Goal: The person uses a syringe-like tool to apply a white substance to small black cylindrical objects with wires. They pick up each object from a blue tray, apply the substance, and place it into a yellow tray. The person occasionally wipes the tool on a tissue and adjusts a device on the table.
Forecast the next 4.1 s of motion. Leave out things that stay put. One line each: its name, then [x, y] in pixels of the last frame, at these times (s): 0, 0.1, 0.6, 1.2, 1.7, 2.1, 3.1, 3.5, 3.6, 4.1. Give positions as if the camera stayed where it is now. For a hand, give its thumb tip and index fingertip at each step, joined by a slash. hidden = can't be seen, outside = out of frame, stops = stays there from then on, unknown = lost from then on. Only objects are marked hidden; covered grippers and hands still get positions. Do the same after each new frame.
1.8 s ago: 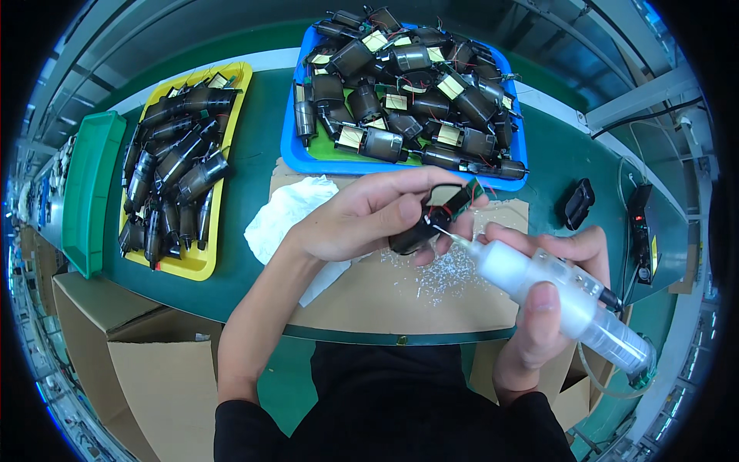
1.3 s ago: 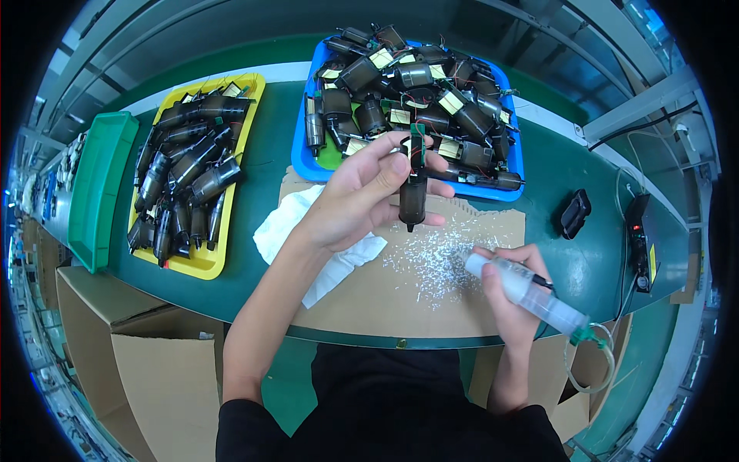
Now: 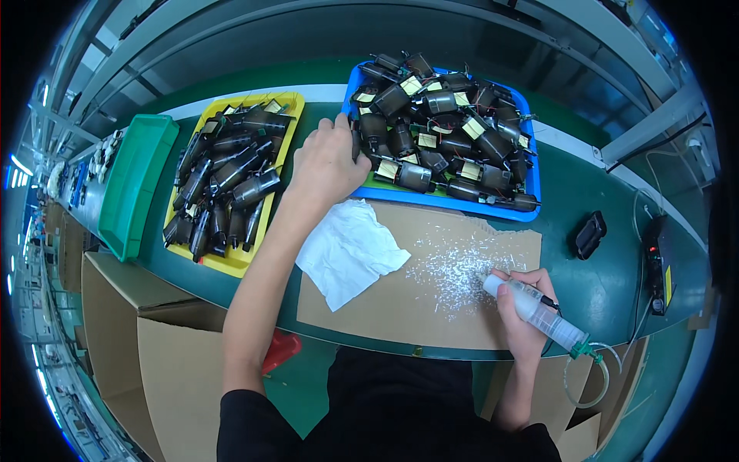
glue syringe dispenser: [535, 312] [535, 313] [545, 306] [557, 311] [551, 312] [549, 312] [549, 319] [548, 320] [548, 320] [562, 330]
black cylindrical part with wires: [354, 139] [353, 135] [378, 154] [459, 238] [456, 243] [454, 241] [456, 244] [454, 245] [455, 245] [447, 233]
left hand: [359, 152]/[342, 123] [355, 149]/[338, 126] [390, 167]/[398, 143] [444, 223]/[486, 223] [446, 236]/[488, 224] [439, 244]/[485, 222] [443, 253]/[485, 234] [442, 256]/[485, 238] [443, 256]/[485, 240] [444, 227]/[488, 222]
right hand: [502, 287]/[515, 282] [502, 287]/[515, 281] [511, 278]/[524, 272] [520, 287]/[544, 264] [512, 288]/[536, 267] [510, 290]/[535, 267] [517, 296]/[539, 275] [520, 298]/[540, 274] [520, 298]/[540, 274] [555, 326]/[567, 287]

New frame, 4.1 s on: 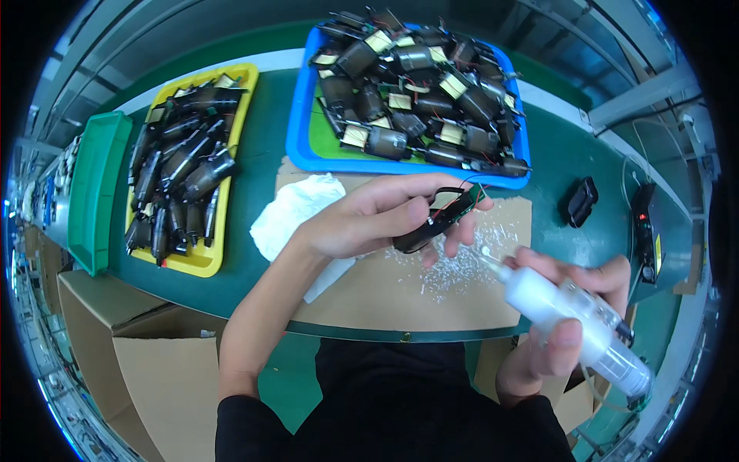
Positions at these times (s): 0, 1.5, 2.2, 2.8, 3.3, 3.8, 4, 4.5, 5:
glue syringe dispenser: [575, 327] [520, 294] [524, 294] [576, 312] [560, 332] [554, 332] [551, 332] [548, 334] [547, 339]
black cylindrical part with wires: [436, 221] [245, 26] stops
black cylindrical part with wires: [379, 141] [390, 146] [363, 114] [416, 176] [433, 241] [442, 244] [441, 247] [441, 251] [438, 254]
left hand: [427, 206]/[477, 193] [357, 149]/[380, 126] [342, 86]/[369, 84] [414, 143]/[448, 131] [425, 244]/[462, 217] [425, 265]/[464, 224] [425, 267]/[464, 228] [424, 277]/[463, 232] [422, 278]/[464, 235]
right hand: [572, 328]/[576, 273] [479, 271]/[495, 257] [483, 269]/[498, 257] [545, 284]/[564, 262] [537, 323]/[553, 273] [506, 315]/[542, 278] [502, 320]/[539, 278] [510, 324]/[541, 278] [491, 336]/[535, 286]

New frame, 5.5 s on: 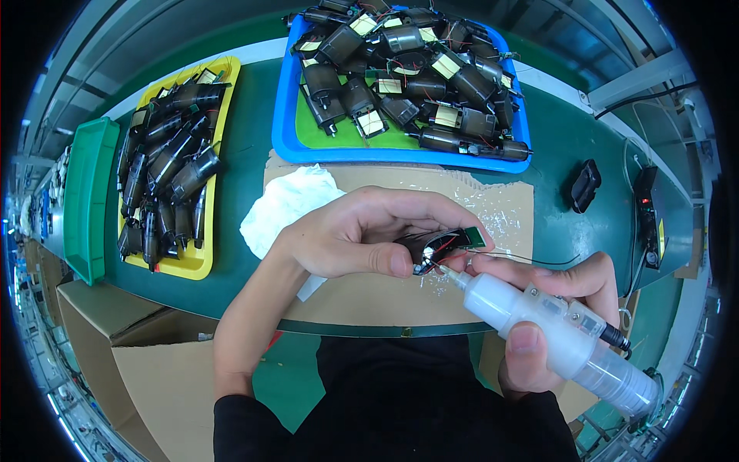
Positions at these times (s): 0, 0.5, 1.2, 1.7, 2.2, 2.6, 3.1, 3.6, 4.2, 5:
glue syringe dispenser: [558, 341] [558, 343] [560, 347] [574, 343] [522, 277] [518, 286] [518, 285] [527, 247] [556, 210] [550, 199]
black cylindrical part with wires: [289, 20] hidden hidden hidden hidden hidden outside [82, 185] hidden hidden
black cylindrical part with wires: [436, 248] [438, 250] [439, 252] [425, 137] [159, 224] hidden hidden hidden hidden [194, 232]
left hand: [413, 275]/[465, 230] [416, 277]/[467, 232] [415, 279]/[468, 233] [393, 170]/[422, 125] [158, 216]/[133, 205] [275, 17]/outside outside [108, 161]/[105, 153] [129, 188]/[123, 185] [115, 188]/[129, 188]
right hand: [498, 339]/[546, 281] [502, 347]/[549, 286] [511, 348]/[550, 288] [557, 342]/[584, 282] [486, 248]/[499, 237] [482, 255]/[498, 245] [478, 262]/[497, 250] [505, 223]/[515, 214] [554, 193]/[529, 195] [318, 263]/[323, 262]

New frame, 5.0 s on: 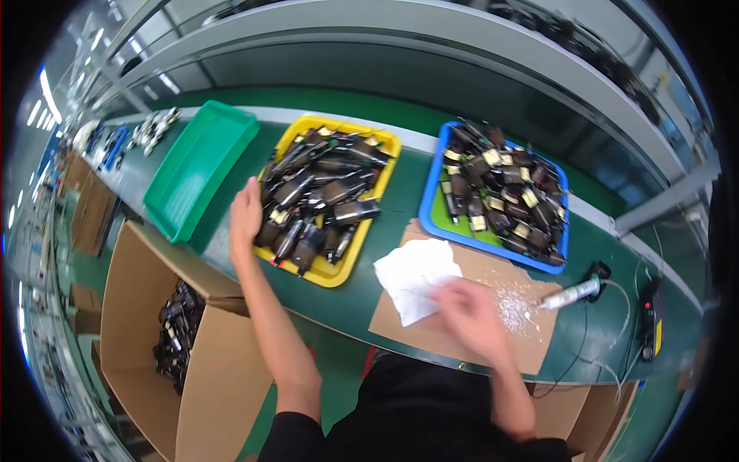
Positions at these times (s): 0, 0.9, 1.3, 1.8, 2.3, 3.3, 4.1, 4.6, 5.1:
yellow plastic tray: [323, 196] [437, 199] [615, 324] [611, 431] [583, 414] [595, 461] [467, 253] [344, 205] [338, 196]
left hand: [253, 179]/[256, 185] [273, 144]/[292, 141] [628, 269]/[606, 241] [657, 400]/[662, 368] [546, 410]/[530, 377] [501, 408]/[511, 383] [358, 292]/[355, 264] [269, 246]/[271, 241] [257, 236]/[255, 232]
right hand: [444, 295]/[438, 298] [453, 300]/[457, 266] [588, 399]/[603, 383] outside [578, 437]/[579, 434] outside [538, 349]/[542, 344] [650, 349]/[642, 355] [643, 330]/[639, 339]

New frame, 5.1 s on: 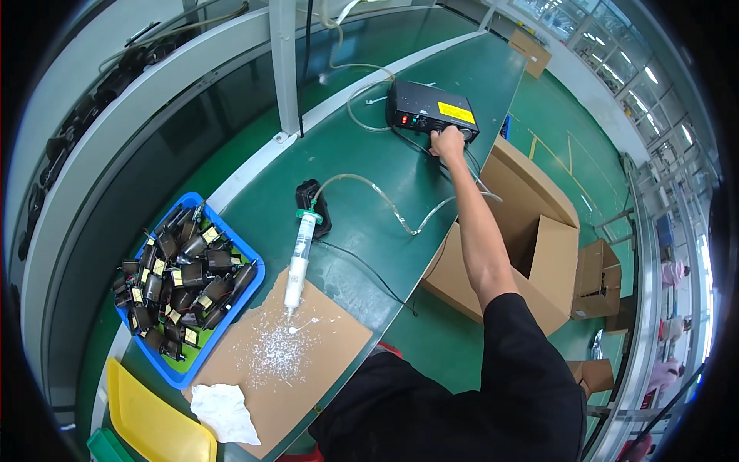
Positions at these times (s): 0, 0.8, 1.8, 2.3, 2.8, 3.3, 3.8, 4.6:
right hand: [434, 131]/[441, 140] [430, 132]/[431, 136] [433, 129]/[439, 135] [431, 129]/[440, 136] [427, 132]/[439, 133] [426, 133]/[435, 137] [429, 132]/[438, 139] [313, 266]/[335, 281]

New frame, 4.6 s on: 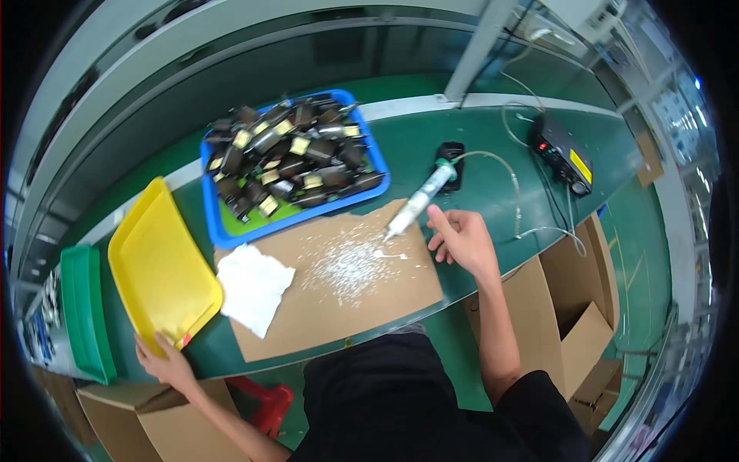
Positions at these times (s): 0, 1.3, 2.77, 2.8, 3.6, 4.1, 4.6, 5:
glue syringe dispenser: [419, 200] [441, 285] [425, 253] [423, 252] [430, 209] [370, 241] [367, 249] [368, 250]
black cylindrical part with wires: hidden hidden [220, 191] [220, 191] [263, 192] [281, 236] [292, 254] [290, 255]
white tissue: [253, 288] [300, 316] [233, 263] stops
left hand: [154, 338]/[135, 337] [319, 340]/[306, 313] [220, 201]/[213, 186] [222, 194]/[211, 182] [283, 212]/[274, 172] [255, 236]/[307, 217] [272, 269]/[316, 242] [274, 275]/[314, 243]
right hand: [437, 206]/[440, 233] [419, 303]/[427, 275] [386, 260]/[386, 234] [383, 261]/[384, 233] [392, 192]/[415, 167] [341, 227]/[379, 204] [341, 239]/[376, 211] [341, 240]/[376, 211]

